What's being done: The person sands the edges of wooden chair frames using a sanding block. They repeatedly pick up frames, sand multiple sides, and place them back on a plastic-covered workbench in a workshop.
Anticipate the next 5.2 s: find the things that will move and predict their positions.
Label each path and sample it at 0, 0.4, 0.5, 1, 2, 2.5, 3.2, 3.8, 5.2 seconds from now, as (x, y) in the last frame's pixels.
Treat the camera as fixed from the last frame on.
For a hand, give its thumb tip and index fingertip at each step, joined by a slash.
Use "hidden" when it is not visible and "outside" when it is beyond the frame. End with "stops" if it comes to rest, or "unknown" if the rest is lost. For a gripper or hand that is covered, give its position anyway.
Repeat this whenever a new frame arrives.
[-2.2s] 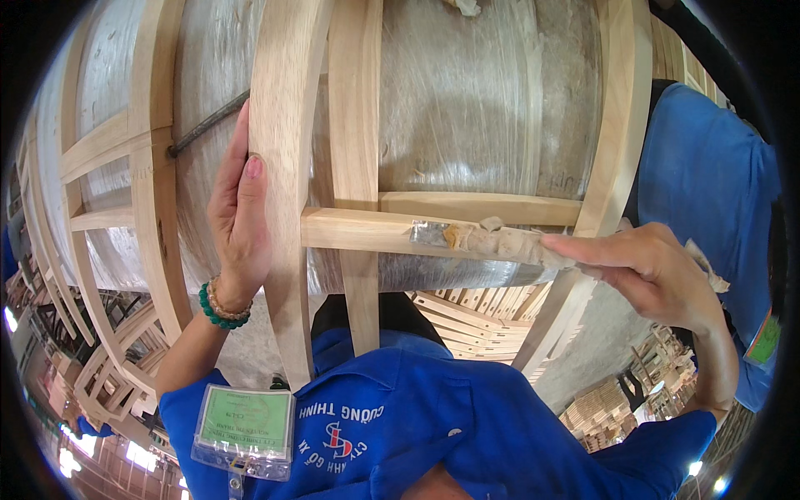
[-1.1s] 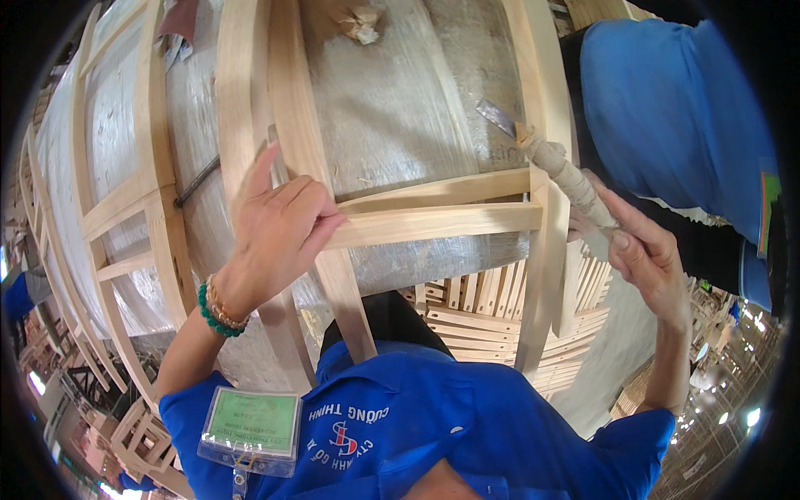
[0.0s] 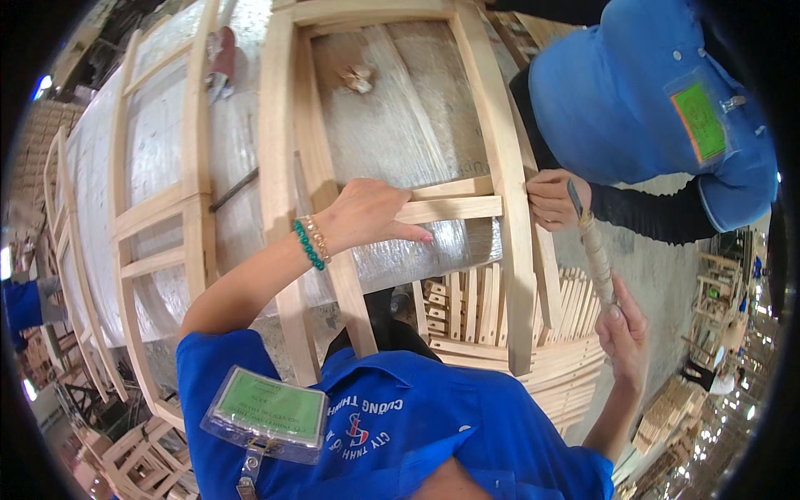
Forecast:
cloth-wrapped scraping knife: (600, 269) (590, 340) (574, 348) (462, 395) (142, 403) (102, 381) (87, 336) (87, 328) (78, 361)
light wooden chair frame: (394, 100) (392, 43) (383, 42) (389, 25) stops
light wooden chair frame: (62, 231) (62, 231) (62, 231) (62, 231) (54, 296) (43, 331) (45, 294) (45, 287) (49, 298)
left hand: (423, 242)/(397, 203) (316, 274)/(284, 237) (328, 304)/(327, 274) (221, 396)/(206, 374) (118, 396)/(115, 387) (118, 400)/(116, 383) (99, 345)/(102, 341) (102, 345)/(103, 341) (107, 347)/(114, 347)
right hand: (611, 310)/(609, 276) (589, 378)/(597, 339) (574, 381)/(582, 342) (468, 433)/(483, 389) (132, 395)/(128, 386) (95, 374)/(94, 366) (77, 330)/(77, 317) (75, 317)/(78, 306) (73, 358)/(72, 339)

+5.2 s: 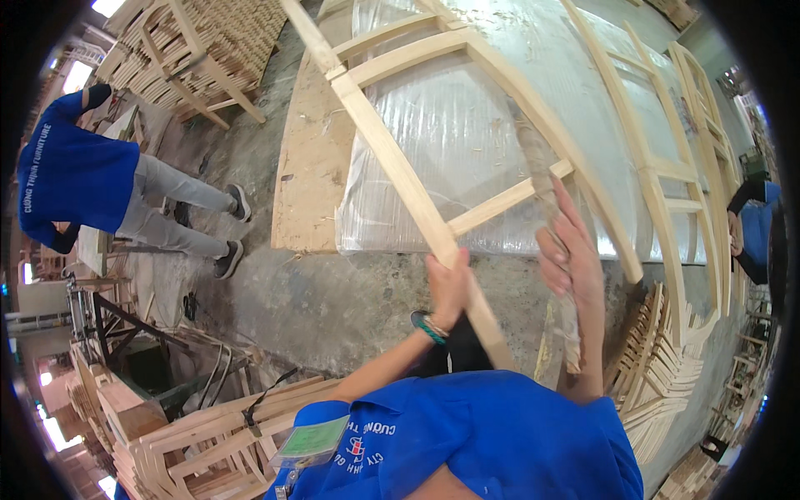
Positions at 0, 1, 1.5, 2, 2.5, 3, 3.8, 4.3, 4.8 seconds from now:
cloth-wrapped scraping knife: (554, 231) (562, 222) (598, 156) (552, 95) (512, 218) (451, 243) (425, 236) (453, 246) (435, 252)
light wooden chair frame: (406, 60) (430, 70) (357, 114) (388, 110) (393, 120) (377, 122) (372, 126) stops
left hand: (464, 248)/(449, 256) (374, 80)/(360, 74) (317, 199)/(305, 204) (347, 187)/(326, 201) (466, 168)/(458, 139) (444, 151)/(448, 148) stops
right hand: (557, 216)/(547, 181) (571, 196)/(568, 199) (593, 149)/(589, 154) (559, 75)/(553, 70) (523, 204)/(524, 196) (466, 224)/(476, 208) (449, 208)/(464, 198) (472, 215)/(489, 204) (443, 233)/(458, 215)

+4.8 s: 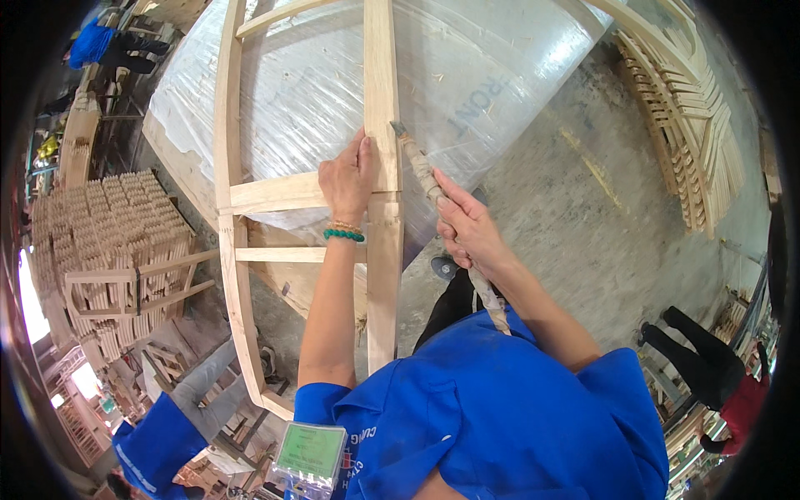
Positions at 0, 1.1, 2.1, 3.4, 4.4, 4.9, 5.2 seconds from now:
cloth-wrapped scraping knife: (452, 225) (425, 210) (415, 193) (489, 25) (414, 19) outside (587, 23)
light wooden chair frame: (294, 194) (293, 195) (289, 194) (303, 154) (285, 143) (283, 170) (263, 204)
left hand: (366, 142)/(367, 131) (366, 138)/(364, 127) (364, 128)/(358, 116) outside outside (420, 29)/(394, 6) (459, 110)/(447, 76)
right hand: (442, 205)/(435, 174) (416, 180)/(417, 154) (407, 145)/(413, 117) outside outside outside (590, 21)/outside

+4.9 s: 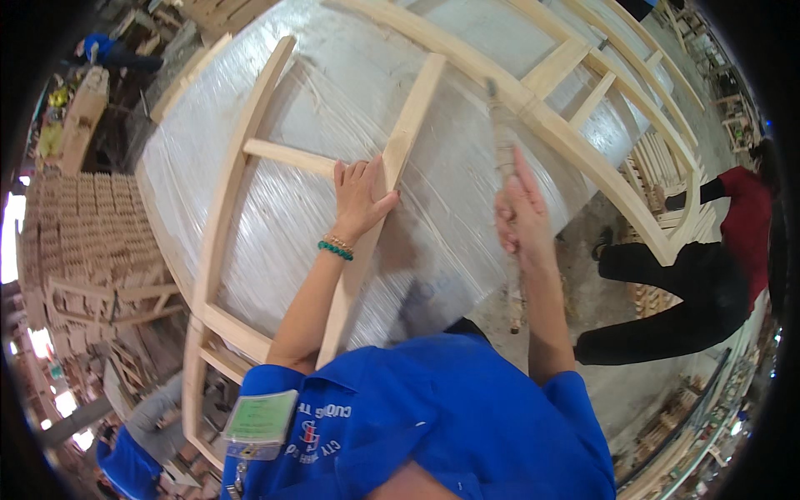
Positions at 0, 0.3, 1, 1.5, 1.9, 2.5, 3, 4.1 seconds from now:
cloth-wrapped scraping knife: (510, 203) (548, 263) (544, 282) (531, 271) (522, 272) (521, 267) (527, 264) (505, 274)
light wooden chair frame: (256, 327) (241, 352) (240, 344) (249, 346) (248, 352) stops
left hand: (396, 194)/(378, 156) (407, 296)/(405, 260) (322, 198)/(284, 186) (322, 199)/(288, 186) (317, 201)/(286, 187) (322, 198)/(288, 186) (322, 201)/(284, 189) (325, 195)/(289, 183)
right hand: (512, 181)/(513, 151) (551, 266)/(551, 222) (569, 283)/(527, 283) (554, 274)/(518, 273) (532, 273)/(502, 275) (546, 262)/(504, 271) (557, 261)/(511, 272) (528, 271)/(491, 280)

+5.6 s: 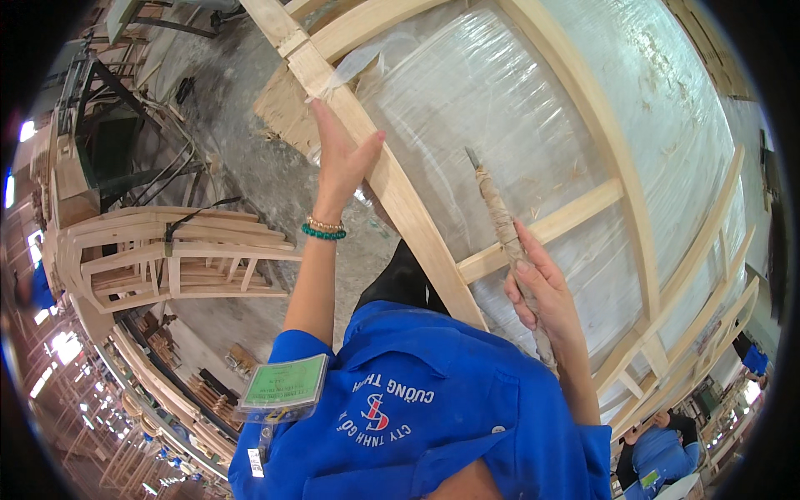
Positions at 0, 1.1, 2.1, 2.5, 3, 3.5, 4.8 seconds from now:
cloth-wrapped scraping knife: (515, 256) (499, 258) (482, 242) (463, 237) (448, 233) (481, 256) (455, 212)
light wooden chair frame: (388, 22) (389, 19) (356, 45) (356, 43) (355, 43) (366, 35) (381, 29)
left hand: (383, 134)/(319, 98) (380, 139)/(323, 112) (301, 47)/(287, 31) (300, 47)/(283, 31) (299, 49)/(280, 34) (302, 47)/(283, 33) (301, 49)/(292, 34)
right hand: (521, 264)/(516, 225) (509, 265)/(495, 228) (485, 245)/(463, 213) (464, 237)/(444, 203) (452, 236)/(436, 202) (488, 261)/(467, 226) (454, 208)/(435, 172)

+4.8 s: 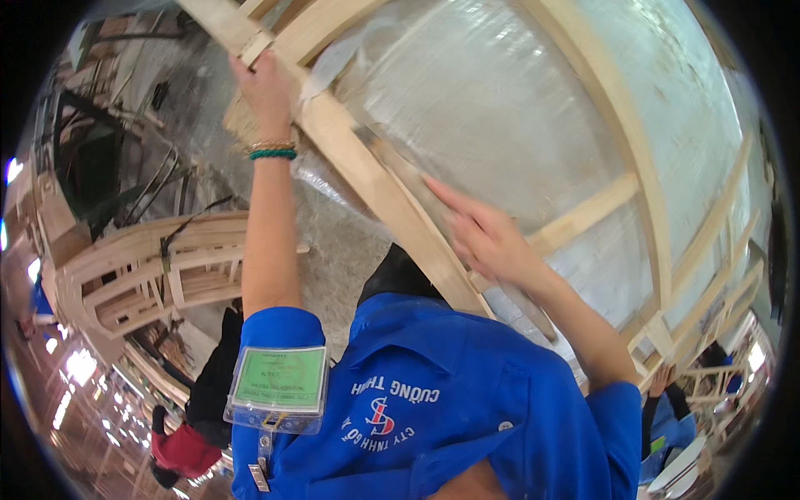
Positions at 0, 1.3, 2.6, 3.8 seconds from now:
cloth-wrapped scraping knife: (456, 227) (609, 345) (555, 285) (545, 249)
light wooden chair frame: (350, 19) (422, 21) (402, 24) (388, 25)
left hand: (262, 57)/(249, 41) (487, 272)/(512, 241) (564, 240)/(574, 229) (563, 219)/(563, 225)
right hand: (454, 224)/(430, 184) (609, 357)/(624, 330) (577, 279)/(588, 248) (586, 228)/(593, 211)

